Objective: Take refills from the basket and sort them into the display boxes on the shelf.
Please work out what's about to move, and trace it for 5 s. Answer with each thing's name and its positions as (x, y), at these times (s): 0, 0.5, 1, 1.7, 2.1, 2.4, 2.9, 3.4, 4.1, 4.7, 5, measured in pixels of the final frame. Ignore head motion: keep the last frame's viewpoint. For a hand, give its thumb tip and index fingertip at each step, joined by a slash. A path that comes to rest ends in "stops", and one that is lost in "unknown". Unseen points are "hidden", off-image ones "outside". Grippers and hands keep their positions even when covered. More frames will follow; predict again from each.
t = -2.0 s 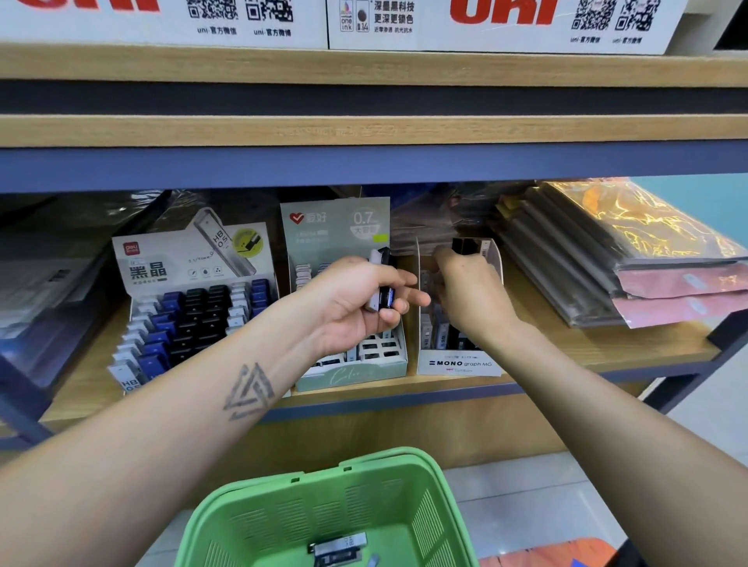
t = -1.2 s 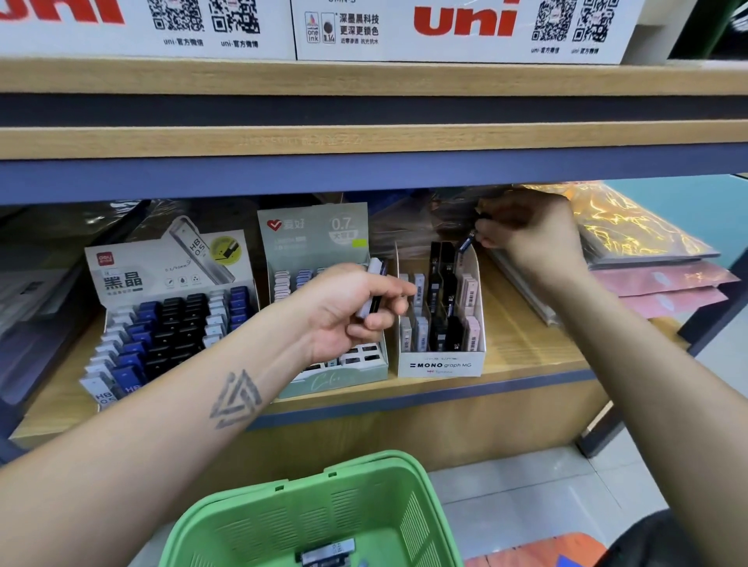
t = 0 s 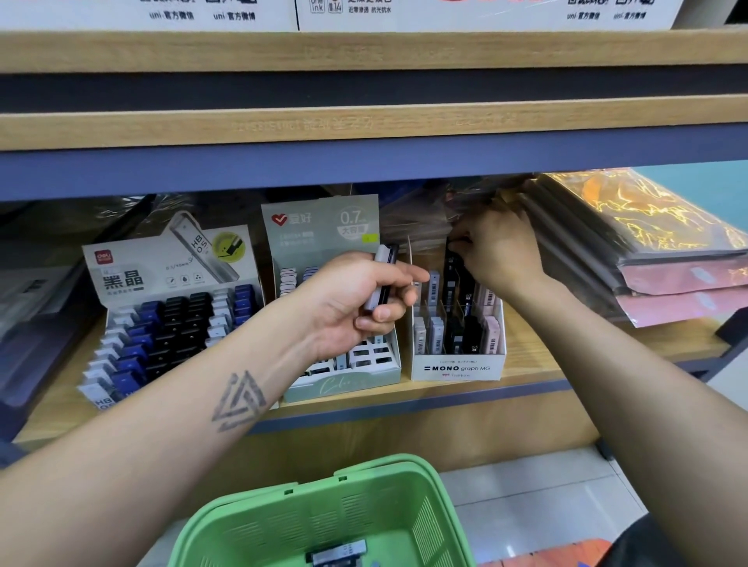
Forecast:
black lead refill case: (388, 269) (390, 280) (396, 283) (462, 230) (456, 237) (452, 248) (451, 250) hidden hidden hidden hidden
white lead refill case: (376, 281) (372, 302) (351, 256) (375, 259) (381, 262) (382, 276) (381, 283) (387, 287) (421, 251) (425, 287) (420, 300)
left hand: (406, 286)/(424, 284) (396, 306)/(414, 289) (386, 275)/(383, 286) (401, 276)/(399, 277) (405, 281)/(405, 282) (410, 285)/(406, 282) (407, 288)/(412, 285) (392, 293)/(406, 299) (404, 273)/(402, 272) (397, 367)/(417, 330) (398, 366)/(418, 338)
right hand: (460, 233)/(455, 236) (394, 266)/(387, 262) (405, 290)/(407, 280) (471, 219)/(465, 207) (458, 231)/(454, 223) (457, 232)/(453, 226) (465, 235)/(459, 234) (388, 266)/(385, 262) (445, 244)/(440, 227) (428, 267)/(424, 257) (427, 280)/(418, 280)

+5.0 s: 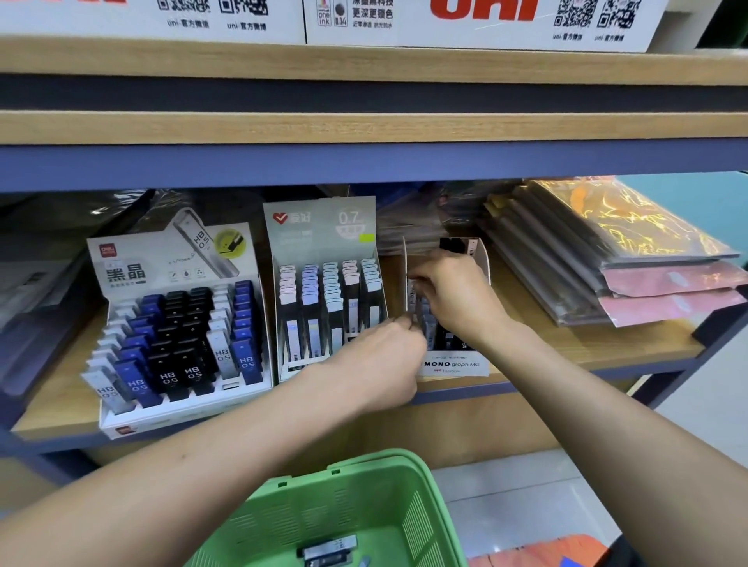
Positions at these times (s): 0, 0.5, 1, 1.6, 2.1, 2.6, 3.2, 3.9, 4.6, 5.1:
bunch of lead refill cases: (328, 551) (328, 551) (328, 551) (313, 560) outside outside outside outside outside (290, 561)
light blue lead refill case: hidden outside outside outside outside outside outside outside outside (308, 564)
left hand: (392, 360)/(411, 334) (357, 390)/(370, 380) outside outside outside outside (305, 562)/outside outside outside outside
right hand: (421, 279)/(412, 279) (396, 334)/(377, 335) (354, 566)/(343, 549) outside/(324, 536) outside/(337, 564) outside outside outside/(363, 560) outside (332, 566)/(320, 550)

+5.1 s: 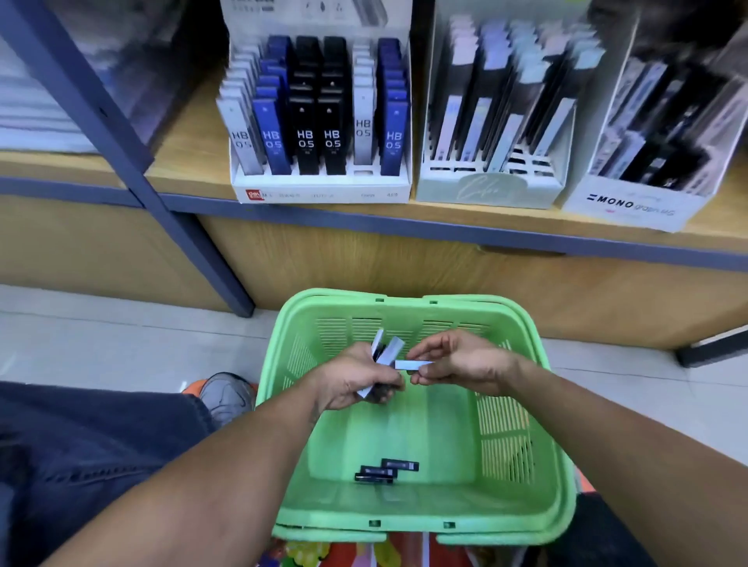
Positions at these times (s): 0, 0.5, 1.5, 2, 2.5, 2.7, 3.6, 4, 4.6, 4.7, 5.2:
bunch of lead refill cases: (380, 362) (429, 225) (506, 4) (580, 10) (629, 29) outside (598, 4) outside outside outside outside
light blue lead refill case: (413, 365) (498, 255) (576, 34) (657, 31) (705, 49) outside (652, 90) stops
black lead refill case: hidden hidden hidden hidden hidden hidden hidden hidden (615, 45) (636, 35) (665, 16)
left hand: (402, 388)/(398, 373) (462, 268)/(452, 247) (540, 65)/(532, 46) (611, 72)/(587, 64) (650, 83)/(623, 77) (646, 39)/(619, 38) (627, 59)/(600, 63) (640, 42)/(605, 46) outside outside outside
right hand: (423, 375)/(411, 361) (523, 260)/(506, 242) outside/(609, 1) outside outside outside (681, 62)/(666, 66) (679, 48)/(671, 34) (642, 66)/(637, 16) (643, 73)/(635, 25) (633, 79)/(665, 27)

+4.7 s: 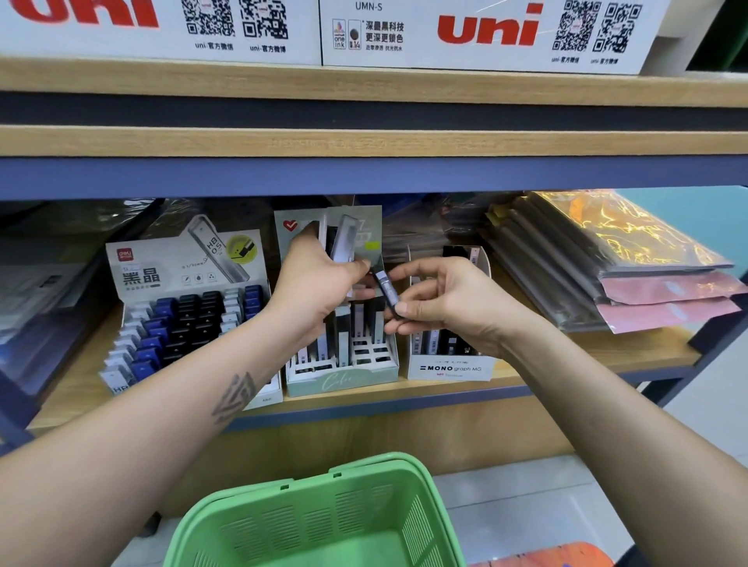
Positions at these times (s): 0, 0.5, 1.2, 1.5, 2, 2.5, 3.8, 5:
bunch of lead refill cases: (339, 249) (345, 255) (374, 233) (371, 242) (365, 245) (361, 244) (360, 252) (345, 263)
black lead refill case: (388, 291) (396, 284) (444, 260) (461, 255) (456, 247) (450, 241) (431, 266) hidden
left hand: (362, 265)/(351, 254) (379, 272)/(373, 268) (404, 257)/(392, 264) (402, 263)/(395, 266) (401, 264)/(396, 265) (396, 263)/(389, 263) (391, 272)/(389, 270) (385, 275)/(391, 277)
right hand: (397, 313)/(389, 283) (390, 320)/(402, 285) (443, 260)/(443, 239) (471, 240)/(468, 225) (467, 235)/(466, 222) (468, 225)/(459, 216) (446, 249)/(433, 245) (428, 291)/(427, 278)

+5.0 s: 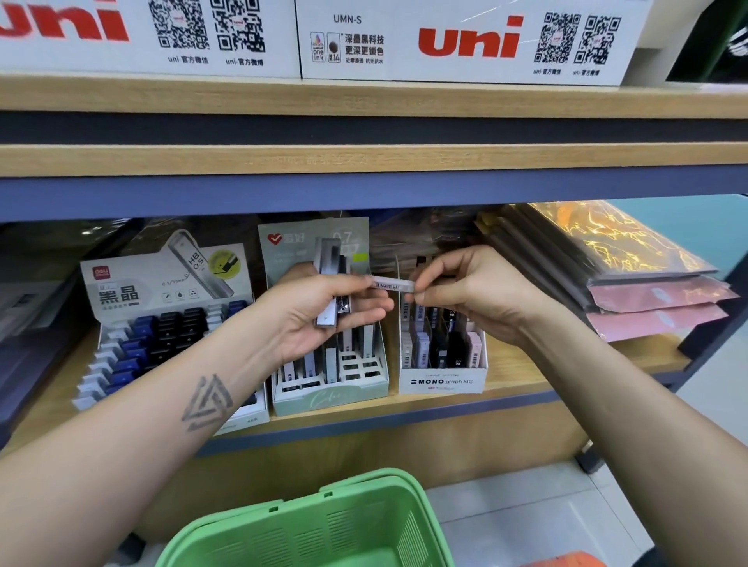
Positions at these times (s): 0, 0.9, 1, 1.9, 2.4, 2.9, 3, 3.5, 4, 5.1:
bunch of lead refill cases: (331, 278) (329, 270) (328, 270) (335, 270) (352, 267) (348, 279) (344, 278) (331, 272) (329, 277) (327, 286)
white lead refill case: (393, 284) (392, 285) (396, 285) (397, 279) (413, 304) (451, 266) (444, 257) (406, 266) (406, 275) hidden
left hand: (372, 290)/(378, 291) (369, 279)/(366, 280) (370, 286)/(364, 283) (373, 287)/(375, 270) (393, 288)/(389, 284) (382, 282)/(387, 276) (380, 280)/(385, 275) (367, 275)/(372, 271) (365, 281)/(370, 277) (359, 297)/(360, 289)
right hand: (417, 305)/(415, 291) (394, 300)/(395, 282) (397, 299)/(400, 279) (415, 280)/(412, 281) (413, 298)/(402, 273) (460, 252)/(460, 235) (457, 244)/(456, 228) (416, 249)/(407, 248) (419, 253)/(410, 241) (403, 272)/(392, 246)

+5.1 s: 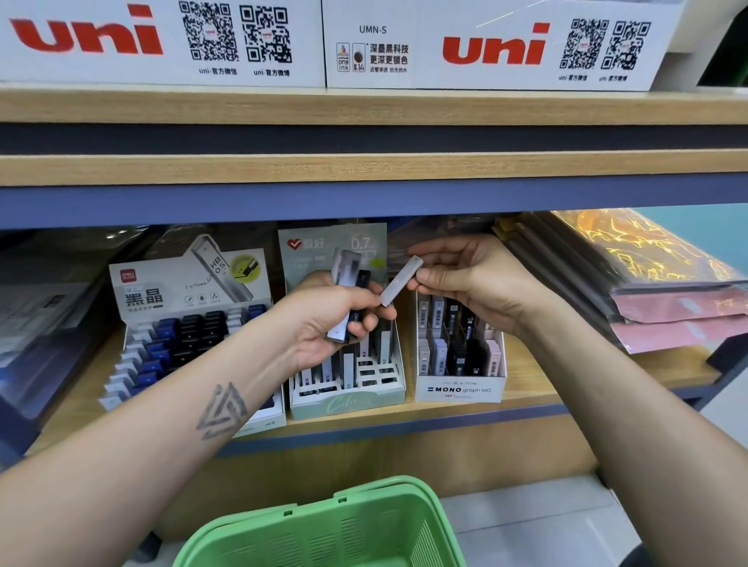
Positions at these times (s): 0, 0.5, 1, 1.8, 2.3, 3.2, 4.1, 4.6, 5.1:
bunch of lead refill cases: (346, 292) (347, 283) (347, 284) (353, 298) (327, 291) (349, 274) (366, 284) (360, 289) (366, 295)
pale grey lead refill case: (401, 281) (439, 262) (424, 275) hidden hidden hidden hidden hidden hidden
black lead refill case: (362, 281) (363, 271) (365, 273) (375, 286) (391, 284) (450, 261) (441, 275) (436, 278) (436, 280)
left hand: (378, 303)/(379, 295) (378, 292)/(381, 289) (381, 294)/(384, 292) (381, 317)/(399, 303) (365, 298)/(368, 292) (388, 286)/(388, 279) (406, 294)/(407, 288) (399, 300)/(400, 293) (404, 308)/(406, 300)
right hand: (423, 279)/(411, 253) (454, 243)/(452, 233) (433, 261)/(425, 255) (392, 285)/(383, 271) (410, 287)/(408, 268) (453, 269)/(451, 236) (452, 256)/(448, 252) (448, 263)/(440, 263) (444, 258)/(439, 251)

